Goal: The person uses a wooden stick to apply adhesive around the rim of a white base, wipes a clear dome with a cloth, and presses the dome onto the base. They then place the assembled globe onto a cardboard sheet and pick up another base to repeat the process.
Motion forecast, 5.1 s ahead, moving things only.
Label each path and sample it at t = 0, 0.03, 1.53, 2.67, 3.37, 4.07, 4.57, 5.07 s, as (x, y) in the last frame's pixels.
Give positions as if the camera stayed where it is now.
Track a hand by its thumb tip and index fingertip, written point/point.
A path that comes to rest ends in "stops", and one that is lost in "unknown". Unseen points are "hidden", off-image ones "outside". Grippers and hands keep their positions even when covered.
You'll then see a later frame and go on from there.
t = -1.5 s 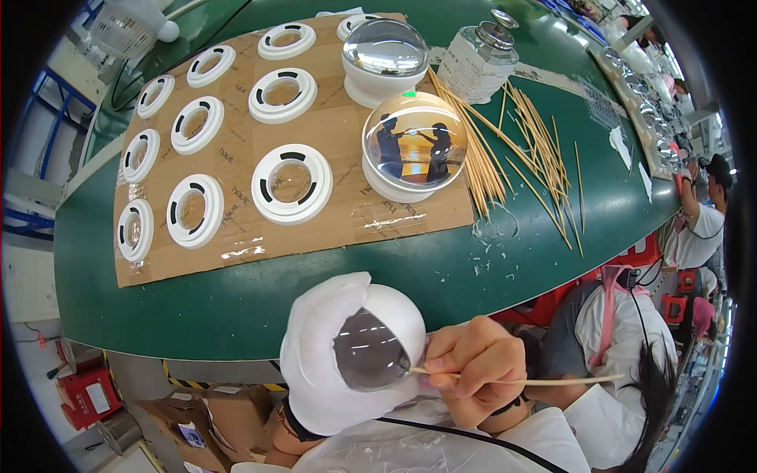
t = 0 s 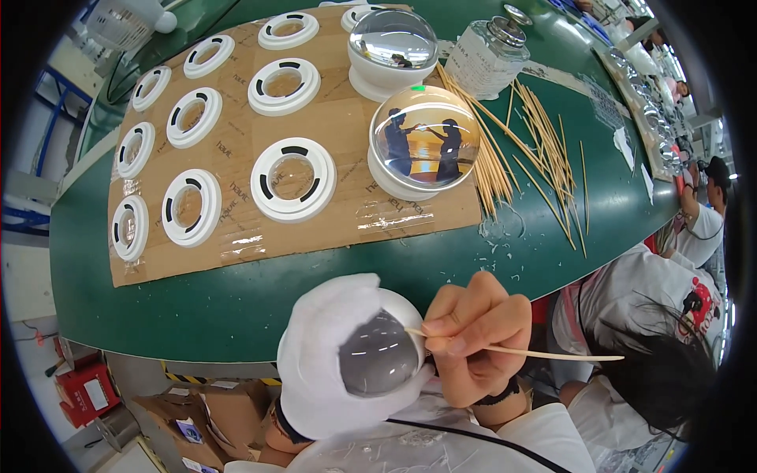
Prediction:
thin wooden stick: (516, 351) (515, 352) (516, 373) hidden (534, 411) (557, 341) (543, 313) (549, 330)
left hand: (418, 363)/(384, 302) (417, 366)/(374, 300) (418, 367)/(366, 295) (425, 383)/(379, 321) (422, 389)/(381, 324) (424, 370)/(386, 319) (423, 379)/(388, 322) (424, 383)/(390, 322)
right hand: (420, 344)/(459, 343) (422, 347)/(461, 346) (420, 356)/(458, 357) (569, 369)/(563, 250) (414, 416)/(430, 387) (429, 379)/(452, 353) (449, 359)/(463, 345) (426, 362)/(460, 338)

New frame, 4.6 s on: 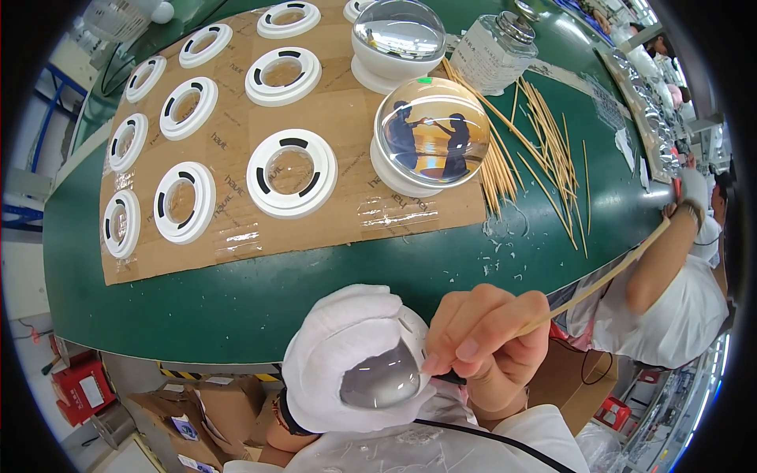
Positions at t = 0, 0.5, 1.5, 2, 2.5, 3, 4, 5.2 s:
clear globe with white base: (381, 362) (381, 361) (365, 353) (364, 361) (361, 358) (364, 356) (366, 363) (374, 366)
thin wooden stick: (551, 315) (558, 333) (551, 347) (559, 321) (540, 289) (517, 241) (480, 228) (519, 256)
left hand: (425, 379)/(393, 323) (426, 384)/(395, 323) (411, 369)/(379, 318) (415, 373)/(404, 328) (416, 371)/(403, 320) (421, 373)/(410, 325) (415, 376)/(415, 334) (423, 377)/(411, 344)
right hand: (455, 360)/(471, 347) (433, 364)/(468, 340) (419, 389)/(429, 361) (473, 412)/(444, 368) (522, 359)/(404, 362) (494, 289)/(423, 294) (497, 274)/(421, 307) (512, 282)/(447, 308)

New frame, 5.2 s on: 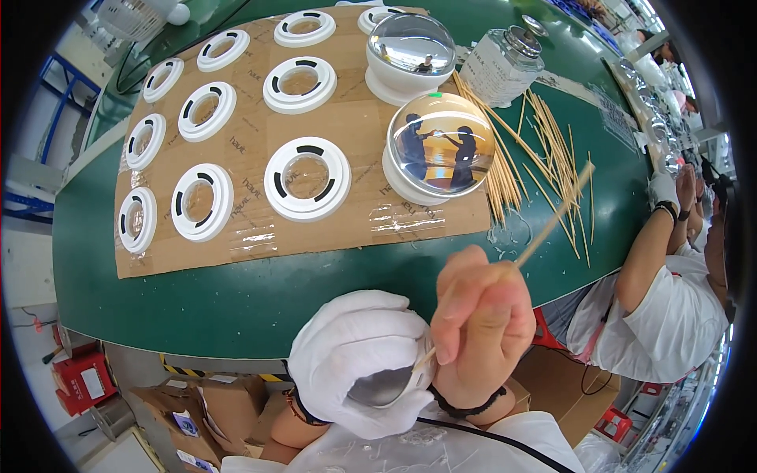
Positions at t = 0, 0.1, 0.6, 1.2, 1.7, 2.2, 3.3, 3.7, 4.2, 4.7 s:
clear globe with white base: (378, 364) (378, 365) (380, 360) (375, 366) (379, 370) (381, 372) (377, 367) (368, 347) (343, 338) (308, 316)
thin wooden stick: (518, 263) (551, 285) (519, 316) (525, 302) (549, 354) (542, 324) (531, 316) (575, 144) stops
left hand: (425, 377)/(415, 344) (425, 378)/(414, 341) (422, 377)/(417, 346) (420, 381)/(403, 329) (421, 386)/(411, 350) (425, 390)/(411, 355) (421, 391)/(402, 347) (400, 367)/(395, 340) (377, 363)/(400, 363) (359, 317)/(347, 300)
right hand: (510, 287)/(449, 310) (523, 302)/(460, 301) (513, 333)/(448, 316) (542, 325)/(519, 304) (605, 305)/(525, 385) (585, 288)/(521, 370) (596, 281)/(534, 358) (596, 181)/(608, 150) (619, 141)/(617, 103) (393, 18)/(374, 13)

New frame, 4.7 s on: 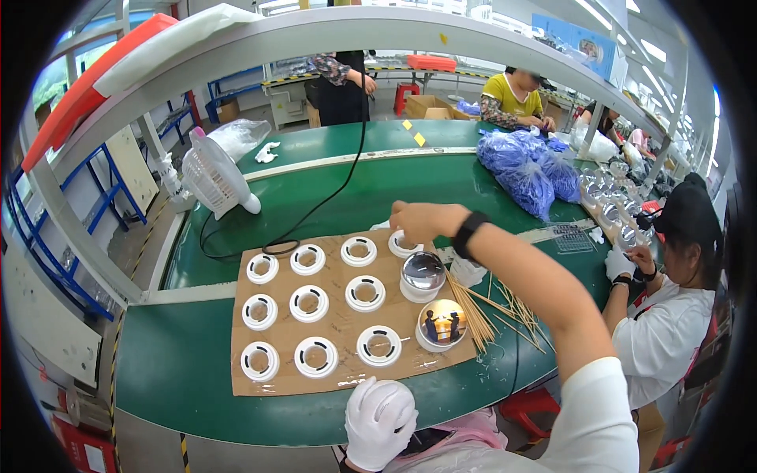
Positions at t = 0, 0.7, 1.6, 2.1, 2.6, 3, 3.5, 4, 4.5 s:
clear globe with white base: (386, 414) (383, 412) (367, 401) (371, 396) (375, 390) (376, 408) (377, 410) (377, 408) hidden
flat white wipe: (382, 225) (385, 195) (474, 220) stops
crumpled white wipe: (596, 234) (596, 234) (596, 234) (594, 239) (571, 209) (523, 226) (482, 250) (487, 246) (488, 245)
left hand: (412, 415)/(409, 399) (416, 414)/(406, 397) (394, 404)/(376, 384) (395, 408)/(380, 393) (396, 406)/(374, 390) (402, 411)/(382, 389) stops
right hand: (407, 237)/(395, 232) (387, 189)/(387, 184) (518, 254)/(521, 235) (584, 246)/(587, 243) (572, 206)/(570, 197) (514, 224)/(516, 221) (482, 245)/(489, 238) (487, 246)/(479, 241) (485, 245)/(478, 239)

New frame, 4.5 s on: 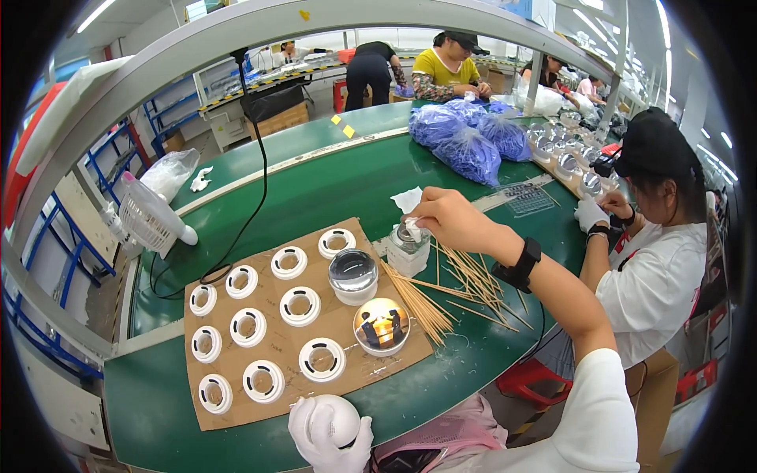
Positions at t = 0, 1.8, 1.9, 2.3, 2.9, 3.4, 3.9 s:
crumpled white wipe: (413, 227) (435, 241) (437, 243) (438, 252) (441, 247) (441, 245) (413, 222)
right hand: (420, 226)/(410, 221) (439, 244)/(416, 226) (439, 248)/(413, 226) (441, 250)/(413, 221) (443, 250)/(413, 221) (443, 245)/(414, 220) (415, 220)/(415, 213)

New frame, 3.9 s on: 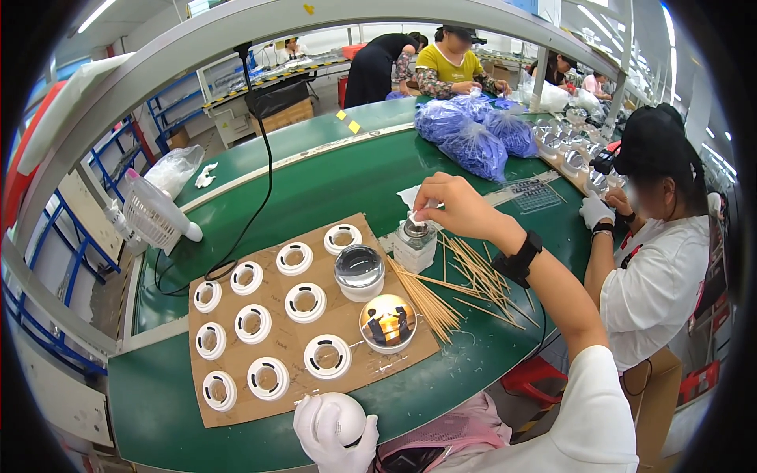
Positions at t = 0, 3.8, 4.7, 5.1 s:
crumpled white wipe: (419, 218) (431, 202) (437, 215) (441, 232)
right hand: (421, 216)/(421, 209) (433, 201)/(424, 193) (440, 209)/(427, 198) (446, 234)/(428, 224)

